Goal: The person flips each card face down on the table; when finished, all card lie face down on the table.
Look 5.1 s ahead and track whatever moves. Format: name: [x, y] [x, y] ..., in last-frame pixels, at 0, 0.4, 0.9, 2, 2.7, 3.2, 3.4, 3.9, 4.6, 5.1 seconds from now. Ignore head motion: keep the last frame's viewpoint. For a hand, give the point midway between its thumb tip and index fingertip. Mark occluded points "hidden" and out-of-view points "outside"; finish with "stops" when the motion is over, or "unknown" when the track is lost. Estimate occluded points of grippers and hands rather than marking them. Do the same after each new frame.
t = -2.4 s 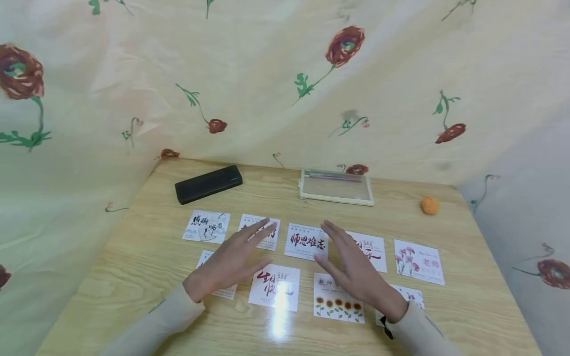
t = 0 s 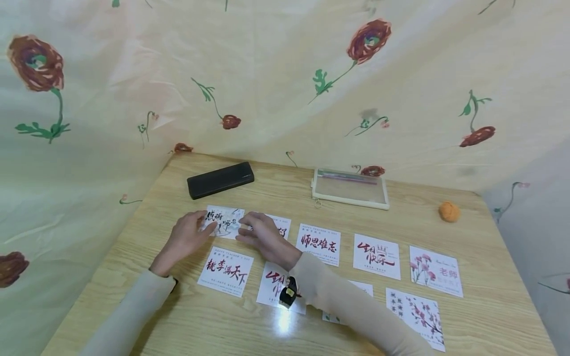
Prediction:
left hand: [220, 217] [225, 215] [240, 216] [211, 208] [213, 217] [215, 220] [216, 218] [228, 209] [263, 220] [272, 224]
right hand: [253, 218] [253, 213] [246, 215] [253, 215] [251, 219] [252, 217] [253, 217] [260, 216] [289, 221] [302, 227]

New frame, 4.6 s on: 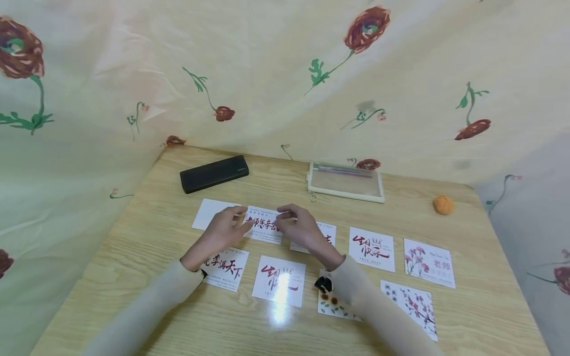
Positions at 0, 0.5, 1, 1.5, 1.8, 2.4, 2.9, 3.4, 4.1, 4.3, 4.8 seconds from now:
white card with five red calligraphy characters: [263, 224] [263, 224] [268, 227] [268, 225] [268, 224] [272, 222] [274, 217] [271, 217] [267, 223] stops
left hand: [258, 214] [268, 218] [267, 220] [270, 221] [275, 222] [284, 221] [279, 216] [263, 214] [258, 223] [258, 225] [255, 228]
right hand: [285, 216] [297, 221] [299, 221] [298, 220] [298, 217] [287, 221] [289, 215] [298, 218] [295, 222] stops

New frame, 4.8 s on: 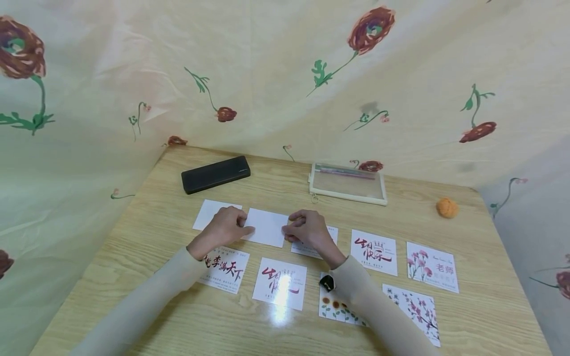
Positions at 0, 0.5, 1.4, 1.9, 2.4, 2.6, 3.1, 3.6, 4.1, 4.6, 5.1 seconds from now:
left hand: [256, 230] [260, 229] [308, 232] [311, 238] [314, 240] [315, 241] [315, 242] [315, 242] [318, 244] [322, 242] [329, 243]
right hand: [295, 224] [305, 218] [341, 230] [349, 239] [348, 242] [346, 243] [345, 245] [347, 242] [351, 240] [350, 235] [343, 240]

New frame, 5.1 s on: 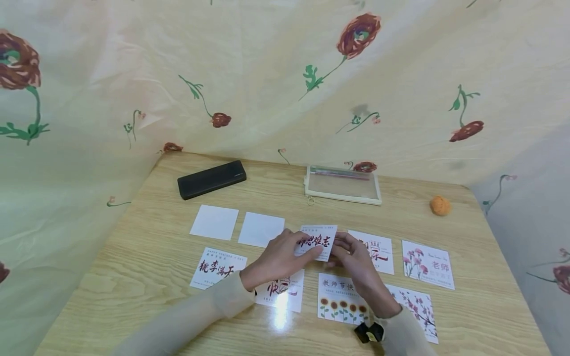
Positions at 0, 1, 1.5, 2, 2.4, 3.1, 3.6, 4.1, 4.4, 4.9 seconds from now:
left hand: [325, 243] [323, 232] [306, 231] [303, 237] [302, 243] [301, 243] [308, 239] [343, 243] [361, 243] [372, 248]
right hand: [339, 240] [333, 238] [345, 236] [345, 237] [345, 238] [345, 233] [354, 234] [377, 239] [390, 244] [398, 247]

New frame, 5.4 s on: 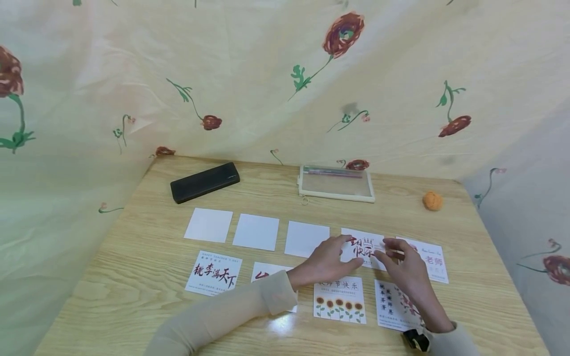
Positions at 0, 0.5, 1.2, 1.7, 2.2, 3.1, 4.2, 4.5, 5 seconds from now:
left hand: [367, 248] [366, 249] [368, 251] [373, 243] [378, 240] [357, 235] [353, 246] stops
right hand: [389, 247] [391, 246] [399, 241] [393, 233] [378, 239] [387, 241] [392, 242] [394, 242] [398, 241]

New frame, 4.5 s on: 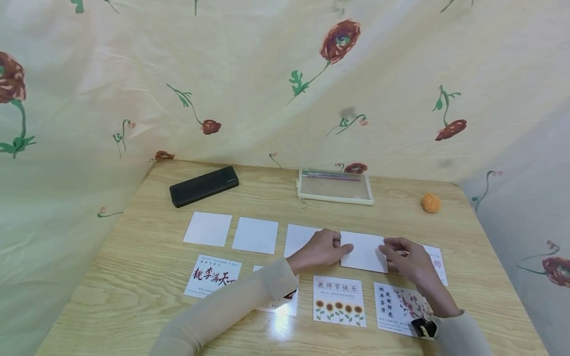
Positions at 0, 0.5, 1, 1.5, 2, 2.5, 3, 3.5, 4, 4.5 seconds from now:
white card with pink carnations: [433, 263] [433, 263] [433, 263] [433, 263] [433, 263] [424, 265] [424, 264] [420, 264] [426, 263] [431, 259]
left hand: [353, 250] [356, 248] [387, 245] [417, 253] [418, 252] [418, 253] [420, 256] [420, 256] [424, 255] [432, 249]
right hand: [392, 244] [396, 244] [421, 247] [450, 253] [460, 256] [456, 258] [456, 258] [460, 255] [461, 246] [441, 251]

